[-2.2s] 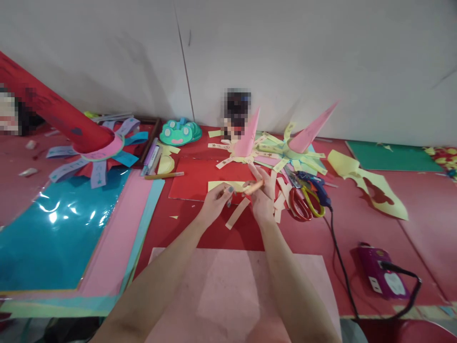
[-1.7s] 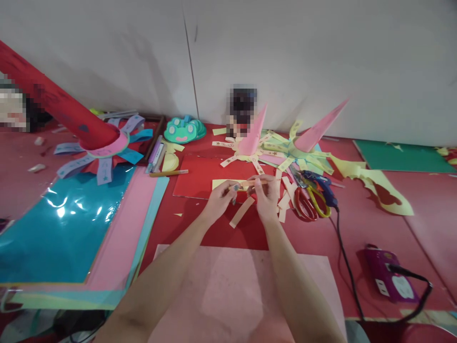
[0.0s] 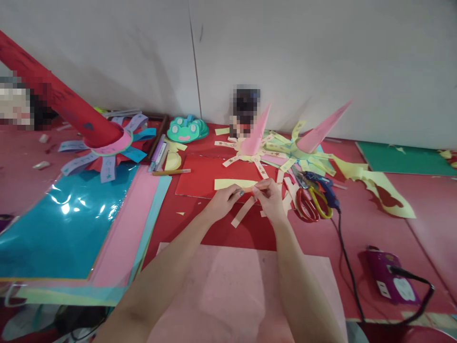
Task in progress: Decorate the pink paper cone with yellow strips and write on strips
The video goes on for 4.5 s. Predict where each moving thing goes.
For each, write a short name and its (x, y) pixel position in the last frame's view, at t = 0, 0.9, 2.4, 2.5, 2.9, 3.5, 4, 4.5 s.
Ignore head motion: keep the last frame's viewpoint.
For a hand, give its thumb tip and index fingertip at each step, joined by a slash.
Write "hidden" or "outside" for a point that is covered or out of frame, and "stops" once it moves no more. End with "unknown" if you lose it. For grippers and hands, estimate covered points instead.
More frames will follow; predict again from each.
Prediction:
orange marker pen: (249, 190) (268, 200) (251, 198) (255, 198) (269, 197) (285, 203) (276, 205) (262, 211)
wide yellow paper strip: (236, 184) (238, 186) (238, 189) (240, 189) (239, 188) (238, 189) (246, 179) (246, 181)
left hand: (241, 192)/(241, 197) (225, 178)/(211, 163) (239, 201)/(247, 188) (241, 204)/(246, 190) (244, 205)/(249, 191) (245, 208)/(249, 199) (235, 191)/(247, 181) (220, 181)/(246, 182)
right hand: (254, 188)/(258, 189) (265, 203)/(274, 187) (256, 190)/(256, 191) (260, 188)/(260, 186) (269, 187)/(269, 185) (281, 187)/(279, 188) (265, 186)/(266, 190) (252, 193)/(262, 197)

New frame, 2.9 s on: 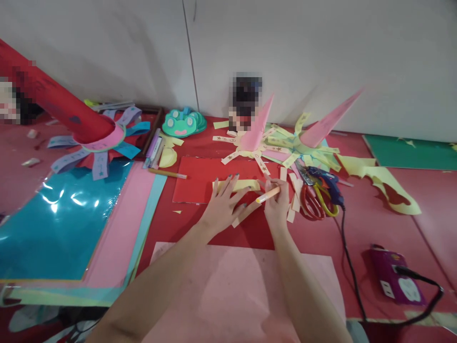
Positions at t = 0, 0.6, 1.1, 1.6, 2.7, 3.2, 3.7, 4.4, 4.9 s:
orange marker pen: (268, 195) (286, 202) (276, 204) (261, 210) (257, 211) (256, 207) (273, 200) (284, 200) (279, 201)
wide yellow paper strip: (238, 185) (237, 186) (244, 176) (244, 178) (245, 182) (246, 179) (251, 184) stops
left hand: (242, 203)/(248, 188) (244, 206)/(248, 197) (233, 190)/(246, 178) (217, 179)/(245, 179) (224, 180)/(233, 174) (235, 186)/(238, 184) (236, 186)/(239, 188) (233, 184)/(236, 181) (232, 188)/(237, 180)
right hand: (269, 184)/(269, 182) (282, 184)/(279, 185) (265, 183)/(266, 188) (251, 191)/(262, 195) (253, 191)/(261, 197) (255, 192)/(262, 193) (270, 184)/(280, 187) stops

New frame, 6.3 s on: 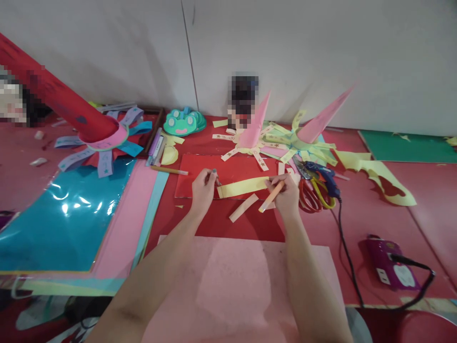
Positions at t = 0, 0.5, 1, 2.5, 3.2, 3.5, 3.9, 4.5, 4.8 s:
orange marker pen: (272, 196) (274, 192) (268, 190) (253, 199) (270, 187) (268, 187) (267, 188) (265, 188) (281, 201)
left hand: (215, 171)/(216, 179) (236, 191)/(243, 185) (251, 210)/(249, 188) (247, 206)/(250, 192) (238, 194)/(243, 188) (240, 194)/(245, 187) (237, 187)/(233, 170) (250, 205)/(246, 186) (250, 205)/(247, 186)
right hand: (266, 181)/(273, 184) (272, 179)/(276, 181) (269, 180)/(272, 179) (252, 184)/(250, 180) (276, 179)/(277, 173) (274, 183)/(274, 174) (275, 186)/(273, 175) (273, 182)/(272, 174) (276, 173)/(277, 181)

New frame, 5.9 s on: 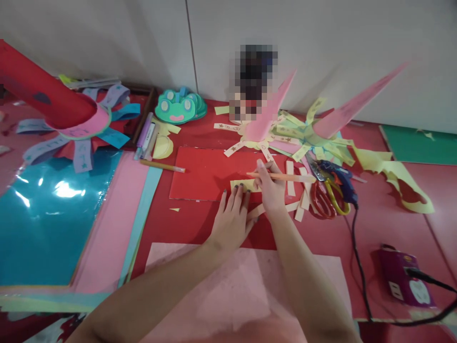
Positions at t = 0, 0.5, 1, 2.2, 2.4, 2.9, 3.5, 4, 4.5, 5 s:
orange marker pen: (281, 177) (281, 186) (272, 188) (271, 187) (269, 187) (270, 187) (276, 188) (274, 189) stops
right hand: (260, 163)/(262, 176) (261, 173)/(264, 186) (249, 175)/(257, 188) stops

